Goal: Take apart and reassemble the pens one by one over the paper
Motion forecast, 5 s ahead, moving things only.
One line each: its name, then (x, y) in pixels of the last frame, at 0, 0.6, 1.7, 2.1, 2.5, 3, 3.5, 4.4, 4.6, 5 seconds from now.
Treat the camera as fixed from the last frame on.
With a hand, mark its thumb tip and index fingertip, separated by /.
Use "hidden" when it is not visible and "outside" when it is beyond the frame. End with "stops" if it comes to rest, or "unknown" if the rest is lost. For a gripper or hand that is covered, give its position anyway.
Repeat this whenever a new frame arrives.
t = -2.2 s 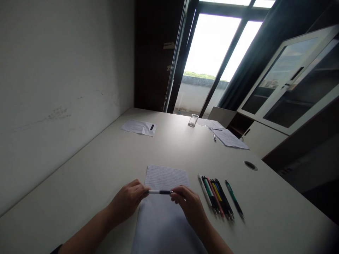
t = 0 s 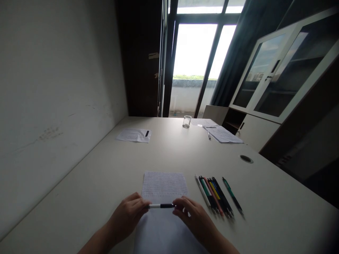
white pen with black grip: (159, 206) (160, 213) (160, 210) (158, 213) (164, 219) (211, 195) (222, 189) (217, 203) (205, 198) (189, 193)
left hand: (148, 208)/(153, 207) (149, 214)/(156, 211) (145, 206)/(146, 203) (148, 210)/(147, 209) (149, 215)/(149, 212) (144, 205)/(148, 209) (145, 207)/(148, 213) (155, 220)/(162, 219) (158, 216)/(165, 217) (167, 214)/(176, 207)
right hand: (173, 210)/(174, 207) (176, 219)/(178, 222) (176, 218)/(176, 225) (174, 224)/(170, 222) (173, 232)/(165, 213) (208, 195)/(219, 173) (220, 191)/(236, 172) (203, 191)/(204, 200) (195, 185)/(187, 191) (176, 190)/(180, 195)

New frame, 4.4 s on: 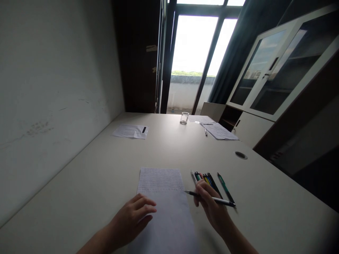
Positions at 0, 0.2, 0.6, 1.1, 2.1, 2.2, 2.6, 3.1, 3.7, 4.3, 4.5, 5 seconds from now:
white pen with black grip: (212, 198) (200, 193) (185, 189) stops
left hand: (150, 215)/(157, 214) (153, 212)/(160, 212) (162, 210)/(171, 203) (163, 209)/(170, 200) stops
right hand: (199, 187)/(199, 195) (191, 181)/(183, 187) (171, 186)/(175, 191) stops

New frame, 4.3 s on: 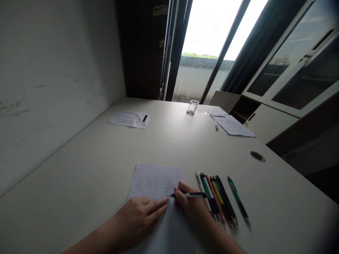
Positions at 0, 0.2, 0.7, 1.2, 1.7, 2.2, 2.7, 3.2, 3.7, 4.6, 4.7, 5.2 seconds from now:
white pen with black grip: (189, 195) (189, 195) (189, 196) (188, 195) (193, 198) (195, 203) (235, 188) (237, 190) (238, 197) hidden hidden hidden
bunch of assorted colored pens: (217, 198) (217, 198) (217, 198) (217, 198) (217, 198) (217, 198) (217, 198) (217, 198) (217, 198) (212, 193) (212, 193) (213, 195)
left hand: (156, 220)/(169, 208) (156, 220)/(169, 208) (156, 220)/(170, 209) (157, 219)/(170, 208) (153, 219)/(167, 211) (152, 220)/(168, 213) (152, 222)/(167, 216) (150, 221)/(167, 218) (151, 221)/(167, 217) (151, 222)/(167, 218) (151, 222)/(167, 218) (146, 218)/(157, 217)
right hand: (174, 189)/(178, 199) (174, 189)/(178, 199) (173, 190)/(178, 200) (173, 190)/(178, 200) (184, 189)/(188, 182) (186, 193)/(192, 177) (231, 187)/(229, 173) (233, 190)/(230, 181) (229, 188)/(226, 185) (207, 195)/(218, 177) (206, 195)/(217, 176) (212, 197)/(220, 180)

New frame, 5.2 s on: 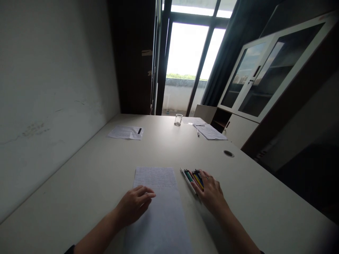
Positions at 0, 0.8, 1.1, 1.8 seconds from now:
bunch of assorted colored pens: (195, 181) (202, 191) stops
left hand: (149, 200)/(157, 198) outside/(122, 223) outside/(156, 217) outside/(158, 210)
right hand: (194, 183)/(199, 171) (193, 237)/(189, 212) outside/(168, 214) outside/(158, 209)

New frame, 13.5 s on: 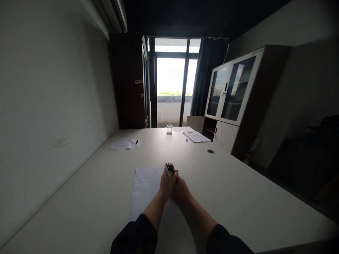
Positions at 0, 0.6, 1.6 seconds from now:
bunch of assorted colored pens: (170, 174) (134, 173) (105, 178)
left hand: (175, 170)/(175, 169) (138, 165)/(138, 164) (107, 178)/(100, 174)
right hand: (169, 179)/(168, 174) (166, 189)/(164, 186) (161, 198)/(158, 194)

